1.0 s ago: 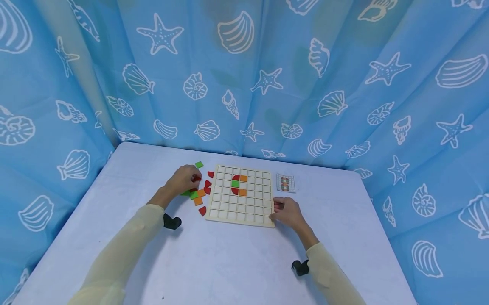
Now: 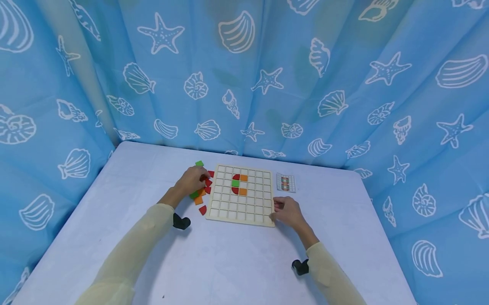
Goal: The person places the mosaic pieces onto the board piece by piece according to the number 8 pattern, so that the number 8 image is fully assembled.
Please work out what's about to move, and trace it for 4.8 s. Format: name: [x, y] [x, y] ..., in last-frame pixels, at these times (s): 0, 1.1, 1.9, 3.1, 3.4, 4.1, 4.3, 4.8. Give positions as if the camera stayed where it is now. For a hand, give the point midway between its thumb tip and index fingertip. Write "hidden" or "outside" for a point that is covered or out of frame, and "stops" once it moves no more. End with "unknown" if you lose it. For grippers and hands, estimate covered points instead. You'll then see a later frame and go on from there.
red quarter-circle tile: [204, 178] [217, 177] [248, 193] stops
left hand: [214, 179] [225, 176] [254, 192] [260, 191] [260, 191] [259, 190] [257, 188] [235, 174]

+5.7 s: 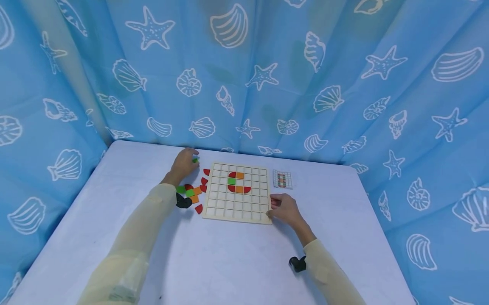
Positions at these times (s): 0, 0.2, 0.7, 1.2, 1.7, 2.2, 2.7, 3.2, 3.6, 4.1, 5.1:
green square tile: [195, 160] [196, 162] [196, 169] [195, 171] [196, 170] [210, 169] [230, 179] [238, 181] [245, 183] [246, 182] [249, 183]
left hand: [204, 159] [205, 161] [206, 169] [204, 171] [205, 172] [218, 169] [236, 177] unknown

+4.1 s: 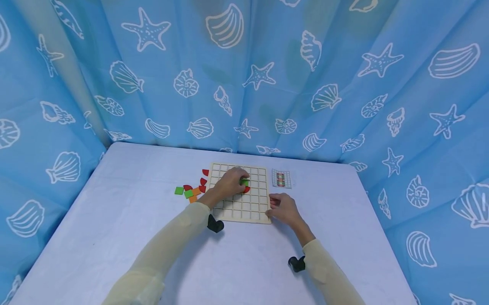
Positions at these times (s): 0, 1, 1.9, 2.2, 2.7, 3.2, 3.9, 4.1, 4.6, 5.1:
red quarter-circle tile: [187, 187] [187, 187] [187, 187] [186, 184] [188, 180] [189, 179] [190, 176] stops
left hand: [251, 180] [252, 178] [203, 175] [197, 185] [197, 182] [199, 181] stops

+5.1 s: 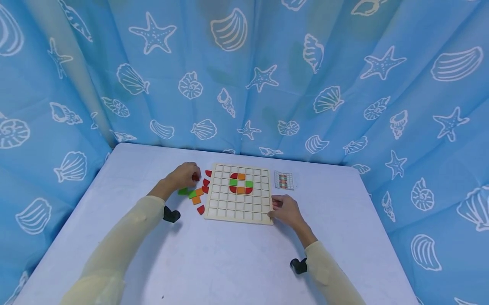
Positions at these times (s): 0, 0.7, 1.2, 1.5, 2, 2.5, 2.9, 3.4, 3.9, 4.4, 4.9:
red quarter-circle tile: [196, 177] [222, 177] [243, 179] [248, 178] stops
left hand: [205, 181] [230, 179] [249, 182] [254, 180] [256, 177] [257, 176] [258, 177] [256, 178] [242, 169] [214, 170] [206, 182]

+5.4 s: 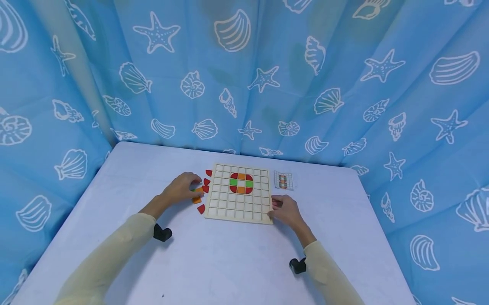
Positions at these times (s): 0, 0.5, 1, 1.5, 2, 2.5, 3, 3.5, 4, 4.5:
orange square tile: [199, 191] [197, 182] [198, 181] [208, 181] [229, 185] [240, 195] stops
left hand: [208, 187] [206, 182] [208, 181] [217, 178] [237, 183] [247, 194] [249, 194] [250, 195] [248, 194] [227, 176]

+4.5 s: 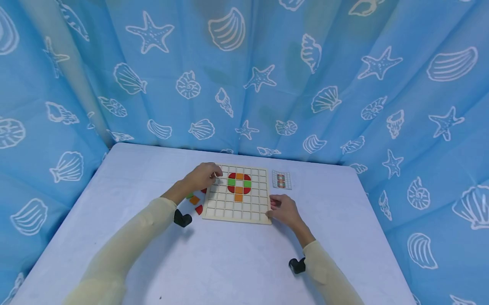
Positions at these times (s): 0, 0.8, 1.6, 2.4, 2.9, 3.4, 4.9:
red quarter-circle tile: [207, 173] [206, 173] [205, 170] [199, 168] [199, 168] [199, 170] [226, 196]
left hand: [224, 176] [214, 173] [212, 171] [207, 168] [208, 169] [207, 169] [235, 191]

